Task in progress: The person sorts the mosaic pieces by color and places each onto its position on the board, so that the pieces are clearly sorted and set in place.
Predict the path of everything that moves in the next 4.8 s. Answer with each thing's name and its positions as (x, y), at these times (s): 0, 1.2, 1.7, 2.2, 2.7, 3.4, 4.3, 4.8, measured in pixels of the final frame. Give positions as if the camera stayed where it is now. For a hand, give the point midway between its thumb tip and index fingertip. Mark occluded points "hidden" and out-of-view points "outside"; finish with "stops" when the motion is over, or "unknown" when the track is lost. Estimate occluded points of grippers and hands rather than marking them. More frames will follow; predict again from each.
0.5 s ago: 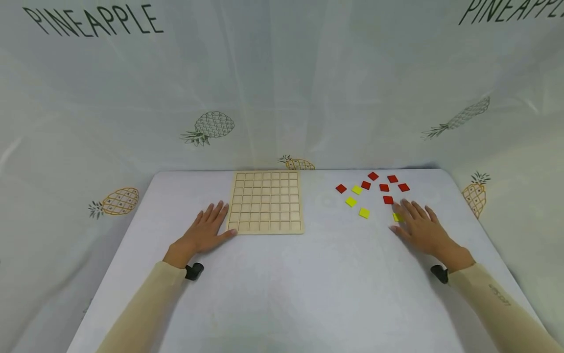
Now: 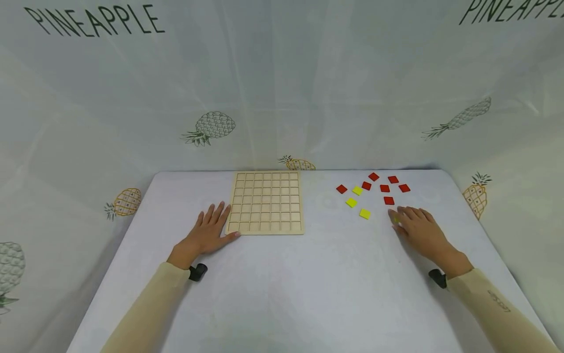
right hand: (399, 224) (401, 226) (375, 217) (337, 213) (307, 210) (268, 205) (240, 205) (232, 199)

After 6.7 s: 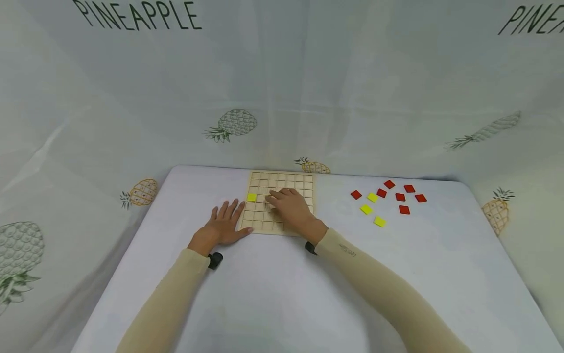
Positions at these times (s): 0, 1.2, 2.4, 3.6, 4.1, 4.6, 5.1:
yellow square tile: (380, 222) hidden (379, 223) (375, 222) (361, 215) (334, 207) (304, 200)
right hand: (268, 206) (360, 220) (381, 226) (380, 229) (366, 221) (337, 211) (305, 203)

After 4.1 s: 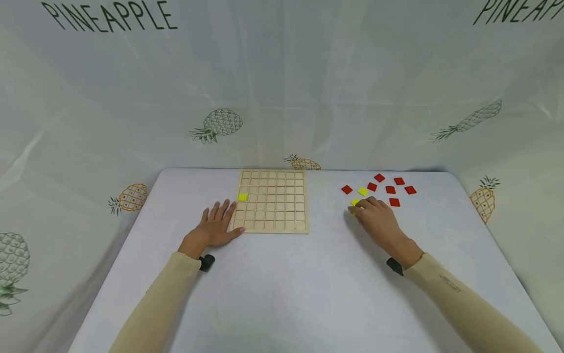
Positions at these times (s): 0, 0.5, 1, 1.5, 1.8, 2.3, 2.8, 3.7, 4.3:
yellow square tile: (352, 210) (324, 203) (294, 198) (270, 195) (260, 194) (252, 193) (250, 197) stops
right hand: (357, 216) (327, 207) (296, 200) (270, 197) (259, 196) (250, 196) (248, 198) (257, 197) (314, 198)

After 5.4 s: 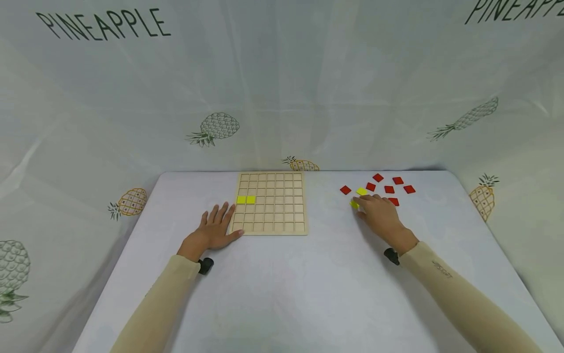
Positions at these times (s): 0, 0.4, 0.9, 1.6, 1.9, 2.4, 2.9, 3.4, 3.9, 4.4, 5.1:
yellow square tile: (355, 205) (355, 206) (352, 206) (337, 203) (330, 201) (319, 199) (290, 195) (270, 196) (260, 196) stops
right hand: (360, 210) (356, 208) (354, 210) (354, 211) (347, 208) (321, 201) (291, 198) (269, 199) (259, 200) (255, 201) (260, 203)

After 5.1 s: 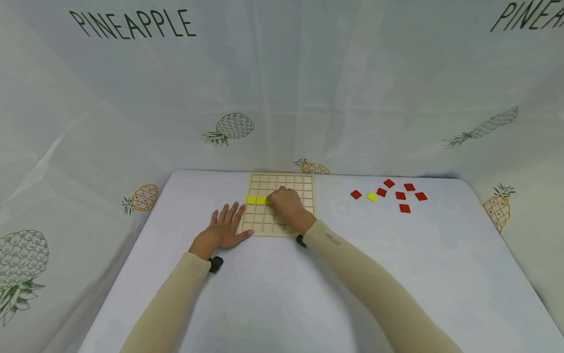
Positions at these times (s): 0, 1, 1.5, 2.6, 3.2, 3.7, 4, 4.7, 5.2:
yellow square tile: (373, 197) (373, 197) hidden (372, 198) (368, 200) (354, 196) (334, 196) (289, 199) (280, 200)
right hand: (270, 204) (327, 207) (362, 203) (375, 202) (374, 203) (357, 198) (336, 199) (290, 202) (281, 202)

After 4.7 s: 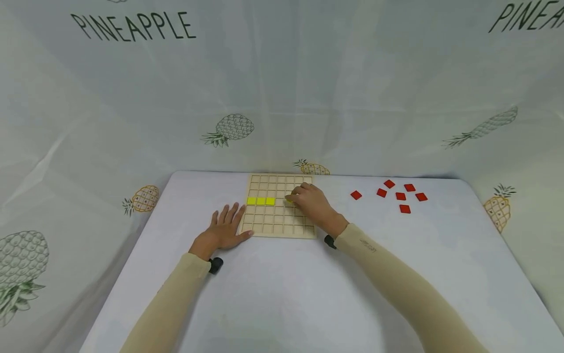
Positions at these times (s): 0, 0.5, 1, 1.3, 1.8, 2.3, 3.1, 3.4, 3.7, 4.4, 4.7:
right hand: (291, 202) (282, 203) (281, 203) (280, 203) (282, 209) (283, 209) (338, 202) (350, 201) (357, 200) stops

